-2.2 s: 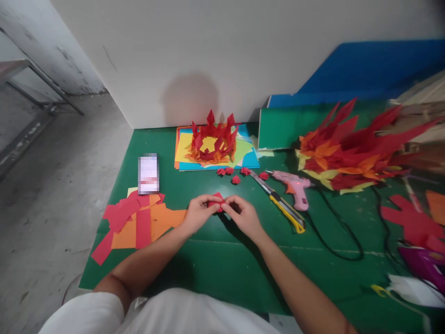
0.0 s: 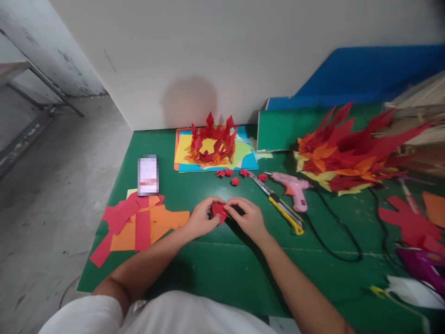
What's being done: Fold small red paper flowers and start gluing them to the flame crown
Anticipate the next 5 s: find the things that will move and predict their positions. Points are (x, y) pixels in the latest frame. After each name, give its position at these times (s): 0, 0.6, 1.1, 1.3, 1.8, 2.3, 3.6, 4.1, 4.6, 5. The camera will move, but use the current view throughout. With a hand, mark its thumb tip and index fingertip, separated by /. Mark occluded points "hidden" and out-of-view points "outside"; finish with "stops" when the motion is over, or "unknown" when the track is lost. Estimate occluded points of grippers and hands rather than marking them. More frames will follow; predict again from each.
small folded red paper: (219, 212) (218, 211) (218, 209) (218, 209) (222, 201) (220, 204) (222, 207) stops
left hand: (219, 216)/(224, 204) (223, 215)/(224, 204) (225, 209)/(218, 201) (224, 207)/(214, 199) (221, 204)/(214, 194) (218, 201)/(219, 199) (222, 209)/(223, 198) (222, 209)/(222, 200) (220, 205)/(217, 197) (220, 205)/(214, 198)
right hand: (225, 206)/(226, 209) (224, 206)/(226, 208) (225, 207)/(225, 204) (224, 206)/(227, 206) (231, 202)/(226, 203) (224, 207)/(220, 206) (223, 205)/(225, 208) (223, 204)/(227, 202) (228, 201)/(225, 195) (224, 206)/(223, 196)

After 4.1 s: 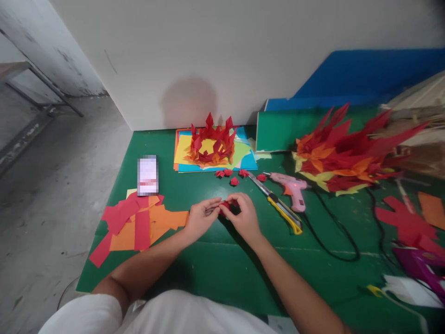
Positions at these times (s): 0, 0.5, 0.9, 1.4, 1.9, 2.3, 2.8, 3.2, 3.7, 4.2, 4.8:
left hand: (221, 209)/(221, 200) (219, 205)/(216, 197) (220, 205)/(214, 198) (222, 208)/(219, 204) (219, 200)/(211, 202) (224, 206)/(220, 206) (221, 202)/(214, 204) (221, 202)/(221, 205) (225, 207)/(224, 204) (222, 207)/(225, 206) (221, 209)/(218, 202)
right hand: (222, 204)/(226, 202) (228, 201)/(224, 195) (223, 206)/(223, 197) (224, 207)/(223, 198) (224, 207)/(227, 192) (224, 206)/(225, 202) (223, 211)/(217, 210) (222, 210)/(216, 210) (222, 206)/(222, 209) (223, 205)/(224, 209) (223, 205)/(227, 207)

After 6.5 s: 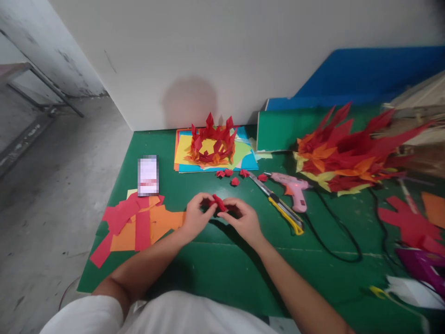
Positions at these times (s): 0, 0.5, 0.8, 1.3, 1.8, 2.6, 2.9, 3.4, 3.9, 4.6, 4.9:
small folded red paper: (219, 203) (217, 205) (221, 202) (220, 202) (221, 202) (220, 202) (220, 206) (217, 213) (220, 203) stops
left hand: (215, 204)/(214, 204) (221, 209)/(213, 204) (223, 209)/(217, 203) (223, 210)/(216, 202) (222, 209)/(218, 202) (220, 205)/(217, 205) (220, 205)/(219, 204) (218, 204)/(215, 207) (218, 203)/(213, 202) (217, 201)/(218, 194) (219, 203)/(221, 199)
right hand: (218, 212)/(221, 206) (219, 215)/(220, 209) (222, 210)/(224, 206) (224, 211)/(224, 206) (223, 210)/(225, 204) (224, 207)/(222, 208) (223, 207)/(223, 201) (220, 210)/(224, 214) (224, 203)/(227, 203) stops

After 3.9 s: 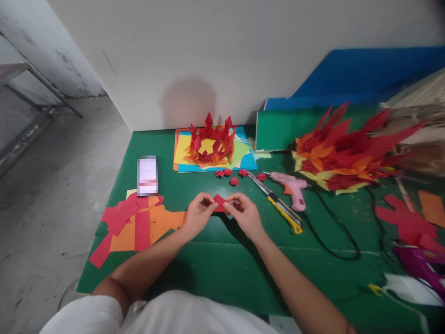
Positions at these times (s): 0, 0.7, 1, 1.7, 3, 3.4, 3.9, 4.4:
left hand: (217, 203)/(213, 202) (216, 200)/(217, 194) (218, 202)/(220, 199) (218, 200)/(219, 197) (220, 207)/(224, 201) (222, 210)/(224, 200) (221, 208)/(224, 202) (221, 209)/(224, 206)
right hand: (224, 203)/(227, 203) (226, 203)/(222, 200) (226, 202)/(222, 200) (222, 211)/(218, 206) (223, 208)/(223, 211) (224, 204)/(225, 210) (222, 205)/(224, 208) (222, 208)/(228, 200)

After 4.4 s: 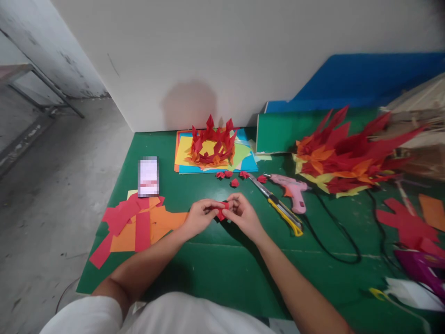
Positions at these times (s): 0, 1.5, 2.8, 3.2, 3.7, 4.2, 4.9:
left hand: (222, 210)/(224, 207) (222, 209)/(216, 204) (219, 212)/(215, 201) (220, 211)/(213, 200) (221, 214)/(214, 202) (222, 209)/(211, 199) (221, 209)/(211, 200)
right hand: (222, 209)/(228, 202) (226, 206)/(223, 206) (223, 208)/(223, 202) (223, 208)/(224, 206) (223, 209)/(222, 212) (224, 212)/(218, 211) (223, 210)/(224, 208)

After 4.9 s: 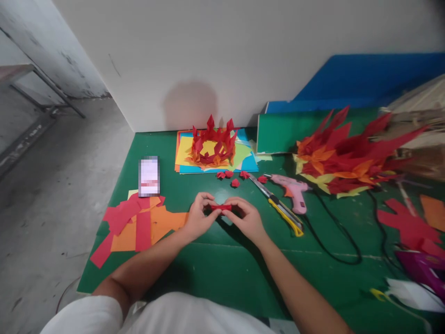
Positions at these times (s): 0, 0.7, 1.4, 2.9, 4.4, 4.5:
left hand: (221, 209)/(211, 200) (224, 207)/(224, 210) (221, 203)/(223, 202) (222, 205)/(223, 205) (226, 210)/(219, 198) (227, 211)/(219, 199)

